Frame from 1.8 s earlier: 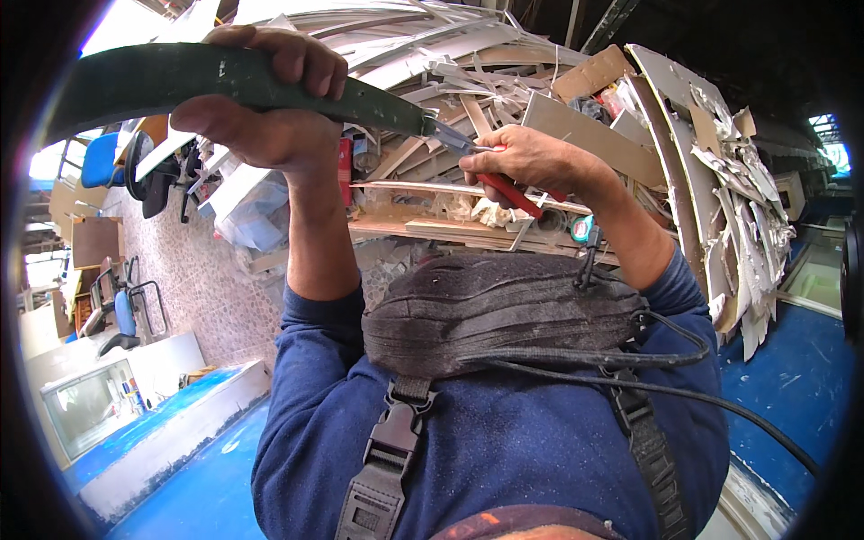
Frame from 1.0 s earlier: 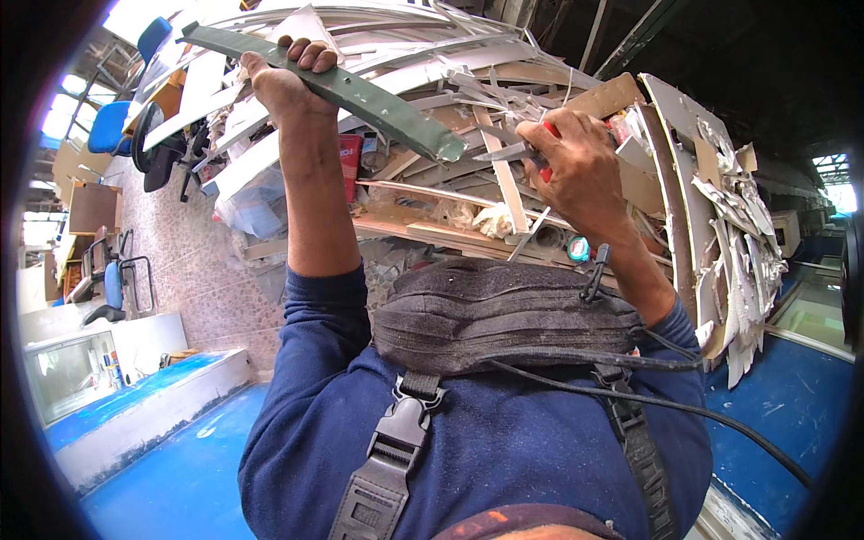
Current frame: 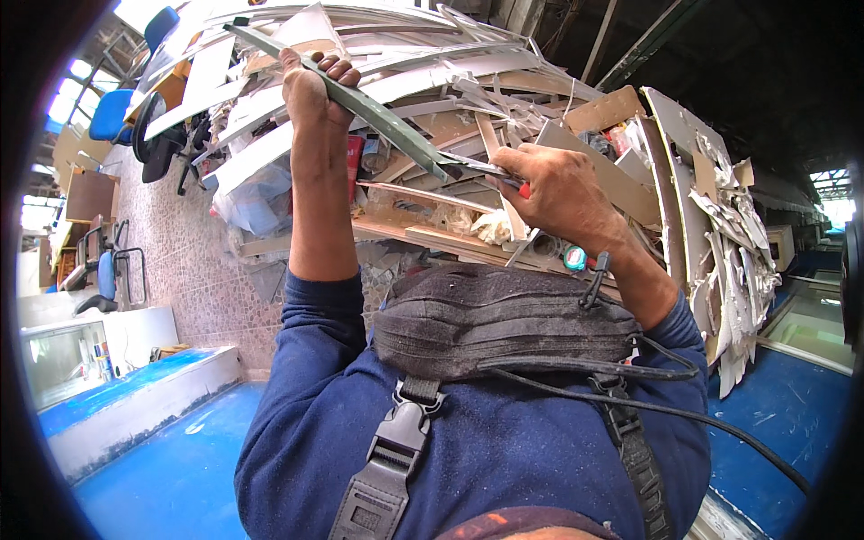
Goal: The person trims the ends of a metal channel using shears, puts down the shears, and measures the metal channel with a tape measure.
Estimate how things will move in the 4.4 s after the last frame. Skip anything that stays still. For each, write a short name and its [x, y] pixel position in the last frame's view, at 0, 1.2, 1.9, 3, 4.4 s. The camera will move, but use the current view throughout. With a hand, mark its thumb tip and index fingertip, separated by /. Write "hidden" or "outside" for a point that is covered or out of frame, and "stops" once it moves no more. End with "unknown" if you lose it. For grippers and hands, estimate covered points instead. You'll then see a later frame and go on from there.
green metal channel: [340, 94] [417, 118] [417, 151] [429, 129] [460, 137]
red-handled metal shears: [498, 173] [484, 163] [495, 172] [505, 144] [585, 171]
left hand: [276, 57]/[314, 50] [396, 83]/[411, 91] [403, 129]/[407, 127] [450, 138]/[434, 126] [461, 153]/[461, 131]
right hand: [499, 185]/[495, 162] [476, 184]/[473, 197] [498, 183]/[495, 164] [489, 163]/[489, 167] [576, 177]/[585, 172]

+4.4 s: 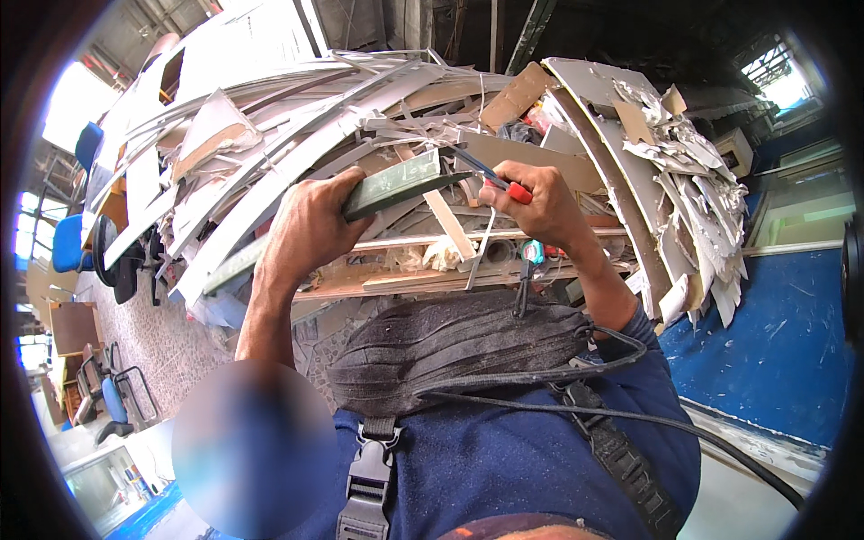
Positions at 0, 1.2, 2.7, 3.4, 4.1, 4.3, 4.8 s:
green metal channel: [362, 198] [355, 208] [327, 226] [343, 212] [373, 191] [359, 181] [376, 192]
red-handled metal shears: [495, 180] [450, 175] [451, 191] [436, 164] [458, 114] [479, 139] [462, 160]
left hand: [368, 213]/[361, 192] [377, 225]/[362, 240] [341, 241]/[342, 229] [374, 211]/[365, 219] [398, 202]/[378, 212] [376, 193]/[353, 183] [390, 201]/[380, 175]
right hand: [486, 190]/[497, 180] [443, 195]/[452, 182] [445, 209]/[448, 181] [420, 185]/[432, 154] [434, 141]/[444, 143] [462, 160]/[468, 141] [457, 183]/[464, 156]

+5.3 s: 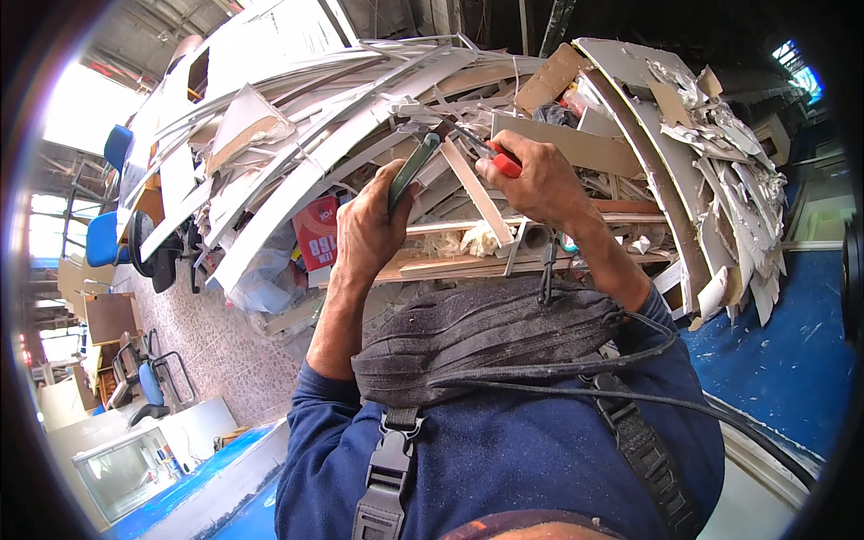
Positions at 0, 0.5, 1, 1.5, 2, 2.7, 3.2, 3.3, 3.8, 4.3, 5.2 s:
green metal channel: [401, 181] [382, 191] [380, 193] [390, 177] [420, 175] [370, 246] [377, 256] [375, 260] [373, 219] [365, 203] [388, 189]
red-handled metal shears: [489, 151] [501, 162] [501, 158] [505, 130] [457, 144] [493, 96] [461, 115] [480, 105] [488, 132] [442, 207] [439, 206]
left hand: [414, 188]/[403, 161] [387, 199]/[390, 162] [383, 200]/[390, 163] [390, 182]/[383, 153] [425, 191]/[409, 158] [395, 162]/[406, 173] [415, 162]/[427, 173] [411, 171]/[423, 181] [383, 183]/[399, 182] [393, 201]/[361, 194] [392, 185]/[379, 179]
right hand: [482, 167]/[493, 151] [499, 177]/[509, 155] [505, 174]/[507, 152] [487, 153]/[496, 144] [444, 165]/[453, 152] [486, 119]/[506, 83] [471, 121]/[489, 94] [473, 125]/[486, 96] [475, 151]/[474, 129] [450, 246]/[436, 231] [436, 256]/[425, 234]

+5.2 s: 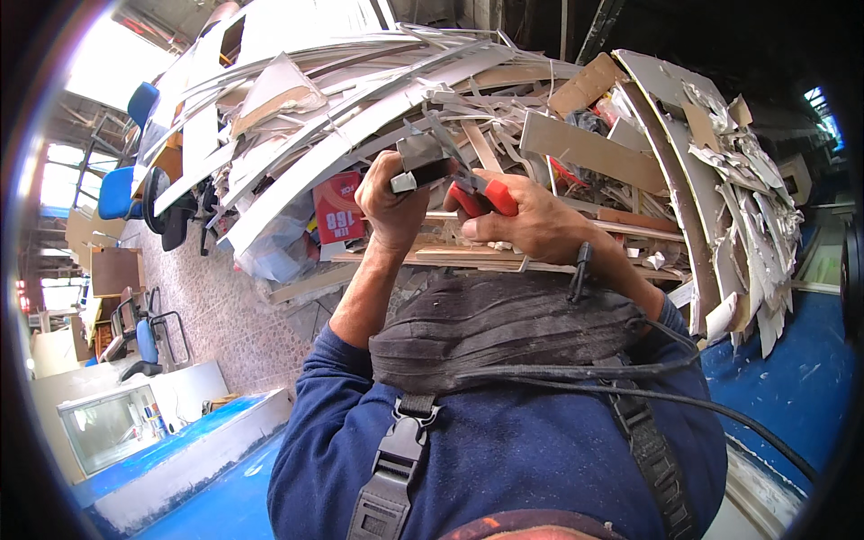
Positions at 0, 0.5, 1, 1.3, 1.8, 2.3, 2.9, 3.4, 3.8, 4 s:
green metal channel: [420, 166] [433, 167] [425, 156] [405, 148] [427, 129] [419, 121] [434, 117] [425, 111] stops
red-handled metal shears: [473, 186] [486, 171] [517, 155] [480, 179] [487, 162] [559, 100] [496, 147] [512, 130] [489, 143] [480, 145]
left hand: [425, 163]/[413, 155] [464, 171]/[438, 164] [422, 174]/[426, 145] [424, 152]/[427, 129] [414, 143]/[432, 108] [412, 134]/[428, 106] [438, 124]/[428, 94] [427, 120]/[415, 95] [421, 122]/[414, 97] [417, 123]/[409, 98]
right hand: [464, 234]/[454, 212] [470, 208]/[476, 213] [511, 182]/[504, 166] [473, 209]/[466, 191] [480, 198]/[480, 180] [539, 108]/[545, 112] [482, 176]/[477, 174] [492, 149]/[489, 163] [472, 169]/[465, 171] [466, 175]/[456, 174]

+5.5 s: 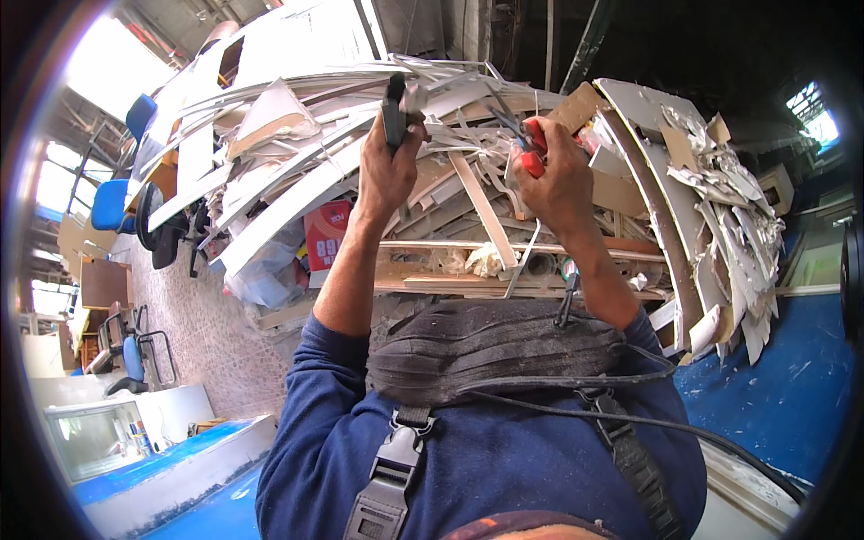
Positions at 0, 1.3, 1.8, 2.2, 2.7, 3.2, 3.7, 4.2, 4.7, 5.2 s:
green metal channel: [394, 119] [403, 121] [395, 127] [412, 149] [448, 139] [423, 144] [510, 100] [461, 119] [396, 128] [373, 115]
red-handled metal shears: [524, 139] [500, 102] [523, 133] [479, 187] [489, 205] [473, 209] [526, 136] [520, 115] [501, 202] [491, 195]
left hand: [415, 128]/[416, 114] [415, 131]/[411, 126] [420, 130]/[390, 113] [392, 63]/[401, 71] [374, 36]/[376, 30] [365, 29]/[372, 30] [424, 65]/[422, 61] [463, 127]/[474, 133] [395, 114]/[410, 118] [383, 112]/[398, 114]
right hand: [515, 153]/[531, 126] [503, 120]/[509, 94] [508, 144]/[515, 116] [449, 211]/[458, 186] [457, 228]/[469, 208] [446, 235]/[453, 211] [502, 132]/[491, 137] [490, 126]/[497, 117] [501, 211]/[509, 182] [480, 206]/[486, 196]

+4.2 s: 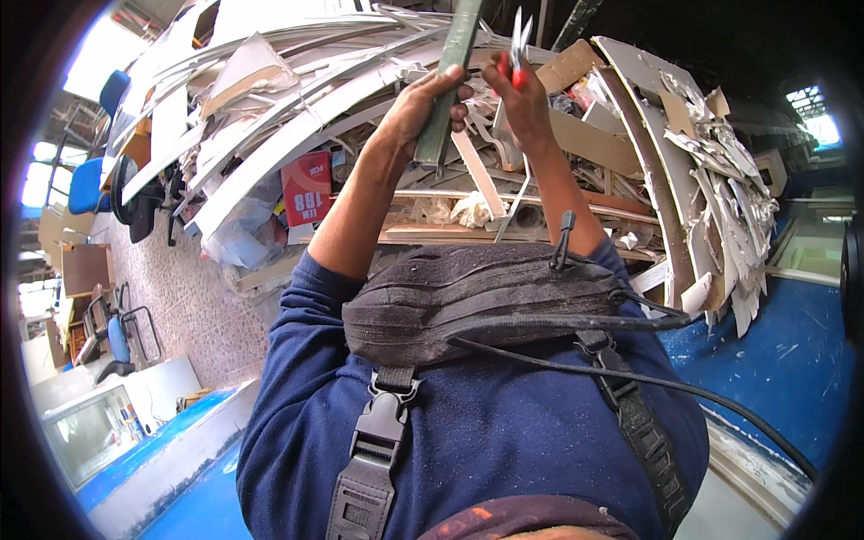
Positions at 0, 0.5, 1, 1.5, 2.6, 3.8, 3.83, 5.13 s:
green metal channel: [454, 61] [381, 71] [357, 57] [359, 72] [317, 93] [328, 90] [328, 90] [314, 90]
red-handled metal shears: [517, 62] [494, 148] [483, 141] [472, 130] [477, 110] [479, 103] [479, 103] [532, 93]
left hand: [456, 69]/[467, 76] [381, 56]/[397, 60] [368, 53]/[385, 56] [346, 57]/[366, 51] [348, 73]/[365, 68] [356, 71]/[378, 65] [356, 72]/[378, 66] [347, 68]/[367, 62]
right hand: [484, 71]/[491, 63] [494, 159]/[504, 128] [471, 151]/[477, 142] [455, 144]/[462, 131] [458, 126]/[459, 124] [459, 116]/[463, 115] [459, 116]/[463, 114] [508, 95]/[503, 113]

